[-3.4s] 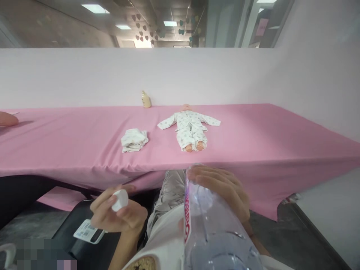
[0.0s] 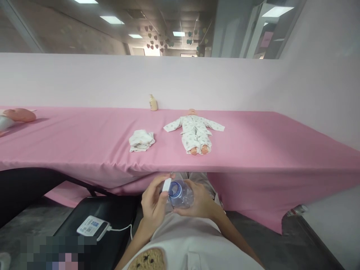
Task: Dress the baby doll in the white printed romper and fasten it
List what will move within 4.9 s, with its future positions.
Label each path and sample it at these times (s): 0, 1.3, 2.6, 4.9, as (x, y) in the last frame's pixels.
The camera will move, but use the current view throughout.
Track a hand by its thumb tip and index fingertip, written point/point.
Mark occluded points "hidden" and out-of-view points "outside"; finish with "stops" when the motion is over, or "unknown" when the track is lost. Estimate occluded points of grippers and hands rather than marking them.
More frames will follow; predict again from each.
clear plastic water bottle: (181, 194) (187, 205) (185, 197) (78, 204)
white bottle cap: (166, 185) (177, 197) (164, 177) (64, 200)
left hand: (165, 191)/(167, 177) (173, 210)/(178, 198) (159, 185)/(165, 164) unknown
right hand: (174, 212)/(177, 185) (179, 228)/(177, 198) (170, 214)/(161, 197) (186, 172)/(185, 176)

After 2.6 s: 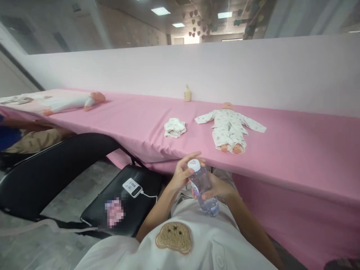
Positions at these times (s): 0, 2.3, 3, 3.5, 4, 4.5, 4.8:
clear plastic water bottle: (204, 189) (125, 167) stops
white bottle cap: (193, 165) (117, 161) stops
right hand: (199, 199)/(190, 182) (215, 166)/(213, 169) (229, 109)/(227, 111) (230, 108)/(228, 108) (228, 110)/(226, 109) (229, 108)/(229, 105) (231, 108)/(229, 108)

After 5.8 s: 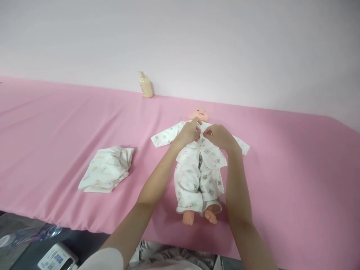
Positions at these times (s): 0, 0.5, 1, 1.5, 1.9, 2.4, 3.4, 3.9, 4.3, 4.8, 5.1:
white printed baby top: (200, 141) (200, 140) (201, 140) (200, 138) (200, 138) (200, 138) (200, 136) (223, 141) stops
white printed baby pants: (199, 184) (199, 184) (199, 184) (199, 184) (199, 184) (199, 184) (199, 184) (199, 184) (198, 176) (200, 187) (200, 192)
left hand: (199, 133)/(203, 126) (198, 137)/(203, 129) (205, 140)/(206, 134) (197, 148)/(203, 139) (197, 144)/(204, 135) (199, 142)/(205, 134) (197, 136)/(206, 129) (157, 120)/(159, 109) (207, 144)/(205, 130) (204, 191)/(202, 166) (194, 225)/(200, 177)
right hand: (207, 134)/(203, 138) (206, 139)/(200, 137) (210, 142)/(209, 146) (203, 151)/(203, 150) (203, 148)/(204, 151) (205, 146)/(204, 150) (202, 142)/(207, 145) unknown

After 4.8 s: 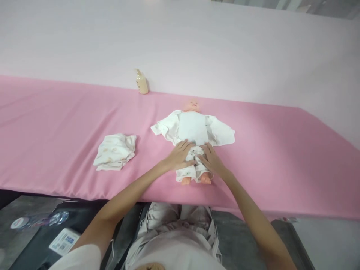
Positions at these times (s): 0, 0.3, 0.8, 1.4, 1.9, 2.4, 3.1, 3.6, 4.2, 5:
white printed baby pants: (194, 161) (194, 167) (192, 178) (192, 228) outside outside outside outside outside hidden
left hand: (197, 161)/(195, 145) (191, 184)/(194, 151) (188, 189)/(190, 156) (178, 212)/(185, 205) outside (151, 268)/(169, 244) outside unknown
right hand: (199, 155)/(200, 146) (200, 176)/(203, 153) (197, 184)/(203, 162) (205, 214)/(201, 207) outside (217, 248)/(215, 254) unknown

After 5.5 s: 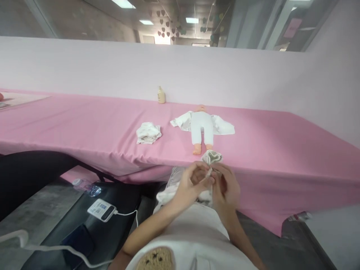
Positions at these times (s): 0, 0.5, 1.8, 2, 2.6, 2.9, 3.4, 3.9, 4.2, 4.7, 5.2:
white printed baby top: (217, 124) (217, 124) (217, 124) (217, 124) (217, 124) (217, 124) (217, 124) (217, 124) (217, 124) (217, 124) (206, 113)
white printed baby pants: (202, 184) (205, 190) (204, 190) (205, 193) (205, 163) (207, 158) (194, 179) (179, 171) (170, 128) (153, 122) (154, 119)
left hand: (208, 173)/(203, 167) (205, 189)/(203, 178) (194, 188)/(188, 173) (195, 190)/(191, 175) (197, 186)/(195, 172) (195, 195)/(196, 176) (191, 172)/(201, 175) (172, 163)/(183, 162) (163, 161)/(171, 160) (167, 161)/(172, 165) (182, 128)/(184, 130)
right hand: (217, 170)/(216, 163) (212, 189)/(208, 187) (218, 184)/(221, 173) (209, 192)/(207, 179) (211, 148)/(214, 151) (220, 111)/(216, 116) (199, 209)/(189, 195) (188, 177)/(177, 173) (166, 115)/(165, 114) (155, 125)/(156, 123) (191, 117)/(191, 117)

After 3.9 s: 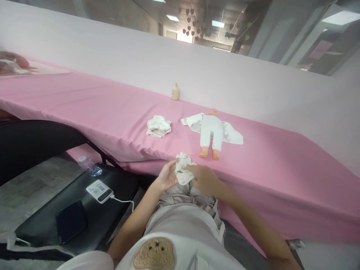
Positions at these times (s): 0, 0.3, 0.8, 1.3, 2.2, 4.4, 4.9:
baby doll: (211, 130) (211, 130) (211, 130) (211, 130) (209, 132) hidden (190, 112)
white printed baby top: (226, 131) (226, 131) (226, 131) (221, 127) (222, 126) (218, 127) (218, 127)
white printed baby pants: (184, 170) (183, 125) (165, 117) stops
left hand: (180, 159)/(191, 161) (170, 156)/(179, 157) (174, 157)/(178, 161) (195, 127)/(196, 130) (198, 116)/(197, 114) unknown
right hand: (194, 177)/(183, 170) (183, 111)/(181, 111) (167, 119)/(168, 117) (203, 119)/(203, 119) (200, 116)/(199, 116) (224, 131)/(226, 129) (224, 132)/(225, 130)

